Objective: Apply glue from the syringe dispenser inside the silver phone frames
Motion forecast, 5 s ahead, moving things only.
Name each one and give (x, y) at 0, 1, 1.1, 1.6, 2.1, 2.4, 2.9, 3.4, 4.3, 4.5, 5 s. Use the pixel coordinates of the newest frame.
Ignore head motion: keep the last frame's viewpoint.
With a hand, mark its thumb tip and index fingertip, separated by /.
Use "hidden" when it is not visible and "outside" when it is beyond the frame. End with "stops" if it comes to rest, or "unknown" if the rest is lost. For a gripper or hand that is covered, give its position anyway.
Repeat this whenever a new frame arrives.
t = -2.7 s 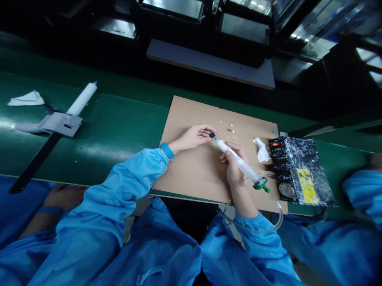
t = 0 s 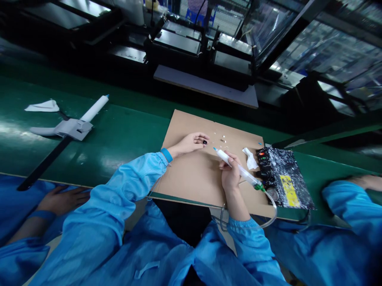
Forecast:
left hand: (204, 148)/(208, 140) (207, 150)/(208, 142) (208, 150)/(208, 143) (209, 148)/(207, 141) (210, 147)/(206, 140) (211, 147)/(206, 141) (211, 147)/(208, 141) (211, 149)/(208, 142) (211, 148)/(208, 145) (210, 146)/(208, 145) (211, 143)/(206, 143)
right hand: (229, 158)/(224, 154) (249, 159)/(247, 150) (237, 156)/(235, 149) (214, 149)/(214, 146) (209, 148)/(208, 147) (210, 147)/(208, 149) (214, 147)/(210, 150) stops

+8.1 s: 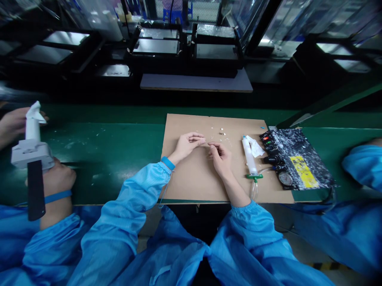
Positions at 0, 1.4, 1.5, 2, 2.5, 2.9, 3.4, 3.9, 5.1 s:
left hand: (207, 141)/(202, 137) (205, 141)/(200, 136) (206, 142)/(200, 136) (204, 140)/(204, 131) (203, 149)/(209, 135) (205, 145)/(206, 137) (206, 143)/(204, 136) (208, 143)/(206, 137) (210, 145)/(209, 141)
right hand: (211, 144)/(207, 145) (211, 145)/(207, 145) (211, 145)/(207, 145) (210, 145)/(207, 142) (206, 146)/(203, 146) (211, 145)/(207, 155) (243, 125)/(226, 139) outside outside

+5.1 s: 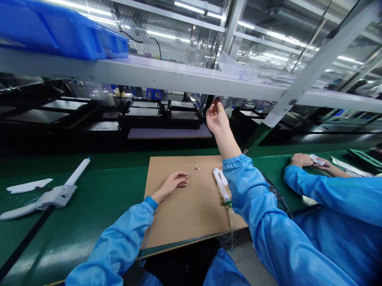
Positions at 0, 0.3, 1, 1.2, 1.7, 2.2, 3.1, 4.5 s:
white glue syringe with green clip: (221, 187) (221, 187) (221, 187) (221, 187) (221, 187) (220, 187) (233, 197) (218, 191)
left hand: (187, 179)/(186, 176) (187, 179)/(187, 176) (187, 179)/(187, 177) (187, 179)/(187, 177) (175, 166)/(172, 176) (169, 172)/(169, 173) stops

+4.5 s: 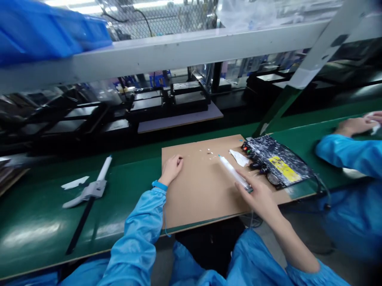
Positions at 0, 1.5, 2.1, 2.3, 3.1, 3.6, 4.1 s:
white glue syringe with green clip: (235, 173) (213, 162) stops
left hand: (181, 160)/(182, 160) (190, 162)/(188, 155) (189, 162)/(187, 154) (189, 162)/(188, 156) stops
right hand: (238, 182)/(236, 170) (215, 168)/(214, 163) stops

